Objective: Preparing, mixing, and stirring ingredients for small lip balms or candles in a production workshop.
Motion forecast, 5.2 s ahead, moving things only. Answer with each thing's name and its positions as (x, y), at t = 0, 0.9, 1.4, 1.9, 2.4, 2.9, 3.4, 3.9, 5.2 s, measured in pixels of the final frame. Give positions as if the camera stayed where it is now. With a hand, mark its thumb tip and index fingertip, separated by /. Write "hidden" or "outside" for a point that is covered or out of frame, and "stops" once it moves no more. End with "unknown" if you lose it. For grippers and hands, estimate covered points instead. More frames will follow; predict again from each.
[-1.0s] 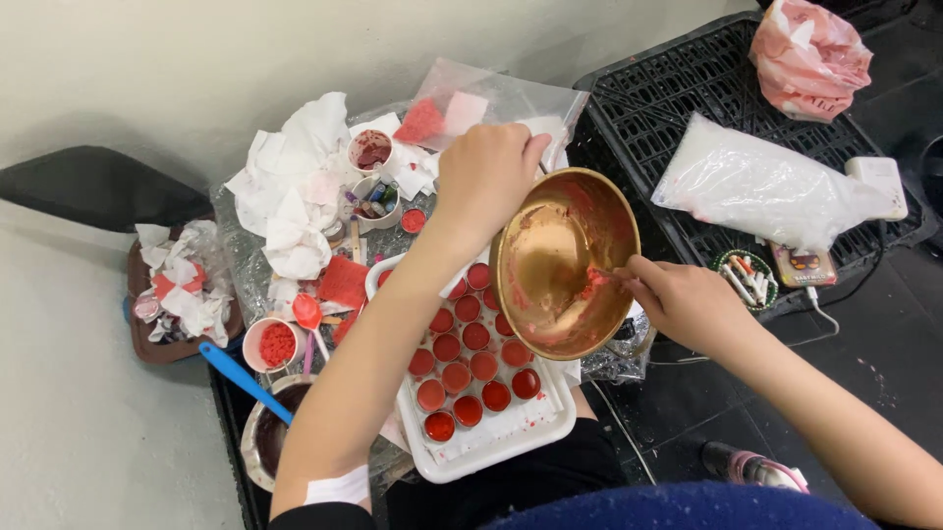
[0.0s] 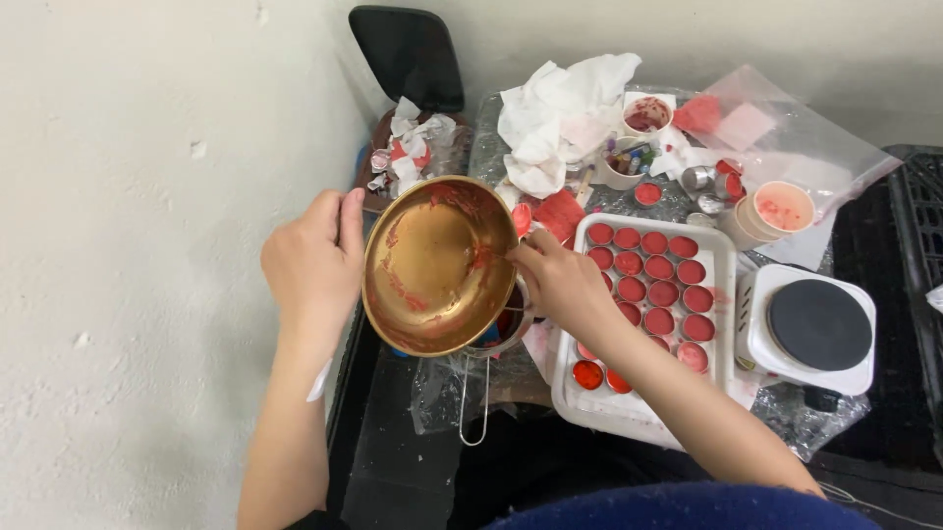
gold metal pan: (439, 266) (400, 283) (392, 290) (397, 294) (396, 297) (398, 299) (404, 297) (409, 301) (414, 295)
small metal spoon: (502, 258) (502, 308) (491, 292) (491, 291) (502, 280) (511, 304) (497, 297) (466, 265) (470, 270)
left hand: (358, 192)/(346, 222) (324, 267)/(321, 284) (300, 283)/(301, 300) (302, 285)/(302, 301) (306, 284)/(307, 301) (309, 283)/(309, 301) (319, 278)/(319, 296) (330, 270)/(328, 295) (338, 256)/(334, 285)
right hand: (514, 270)/(513, 255) (522, 309)/(516, 304) (514, 302)/(505, 287) (503, 292)/(500, 287) (513, 291)/(515, 280) (537, 301)/(530, 292) (520, 297)/(520, 289) (495, 271)/(478, 262) (497, 279)/(489, 270)

